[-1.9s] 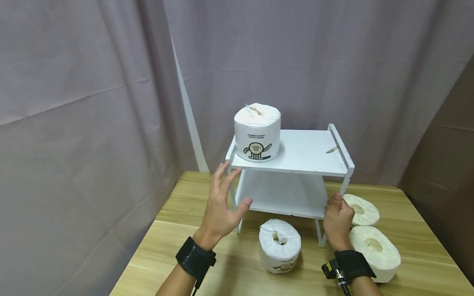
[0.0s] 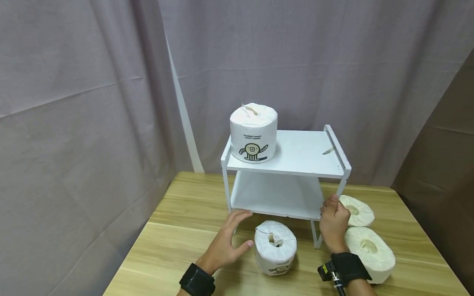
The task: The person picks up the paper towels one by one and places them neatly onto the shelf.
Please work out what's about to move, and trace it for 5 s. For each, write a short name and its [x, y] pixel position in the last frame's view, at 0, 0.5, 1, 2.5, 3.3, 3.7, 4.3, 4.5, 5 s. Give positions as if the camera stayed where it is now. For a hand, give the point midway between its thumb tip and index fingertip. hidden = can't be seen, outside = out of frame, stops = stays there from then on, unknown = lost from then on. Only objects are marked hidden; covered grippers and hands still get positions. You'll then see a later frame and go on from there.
white wrapped paper roll with cartoon print: [276, 247] [276, 247] [276, 247] [275, 247] [271, 252] [267, 250] [264, 243] [263, 242] [263, 238]
left hand: [260, 226] [264, 236] [267, 242] [275, 250] [271, 254] [267, 252] [264, 245] [263, 244] [262, 238]

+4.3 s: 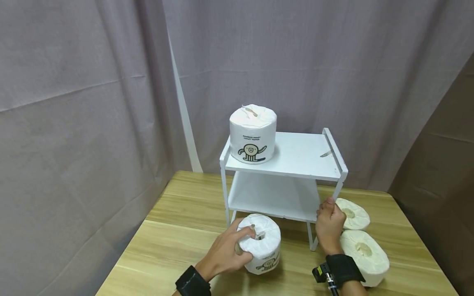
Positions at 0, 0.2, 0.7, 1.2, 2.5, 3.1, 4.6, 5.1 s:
white wrapped paper roll with cartoon print: [260, 243] [260, 242] [259, 237] [258, 233] [252, 204] [252, 196] [255, 190] [255, 191]
left hand: [260, 246] [259, 244] [258, 238] [257, 234] [256, 207] [260, 198] [261, 186] [256, 183]

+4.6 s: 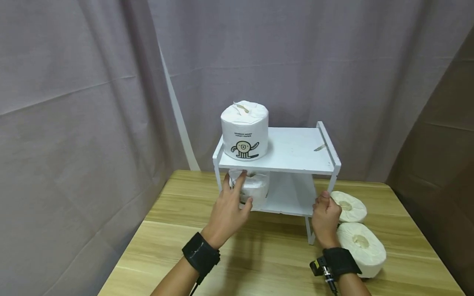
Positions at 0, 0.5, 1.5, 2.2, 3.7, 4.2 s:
left hand: [256, 183] [250, 180] [258, 185] [260, 182] [267, 187] [256, 186]

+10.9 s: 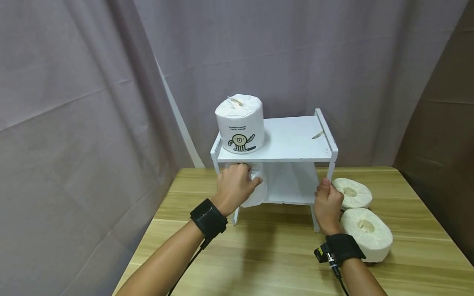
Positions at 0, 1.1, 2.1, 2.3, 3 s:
left hand: [262, 181] [244, 179] [243, 177] [245, 176] [247, 174]

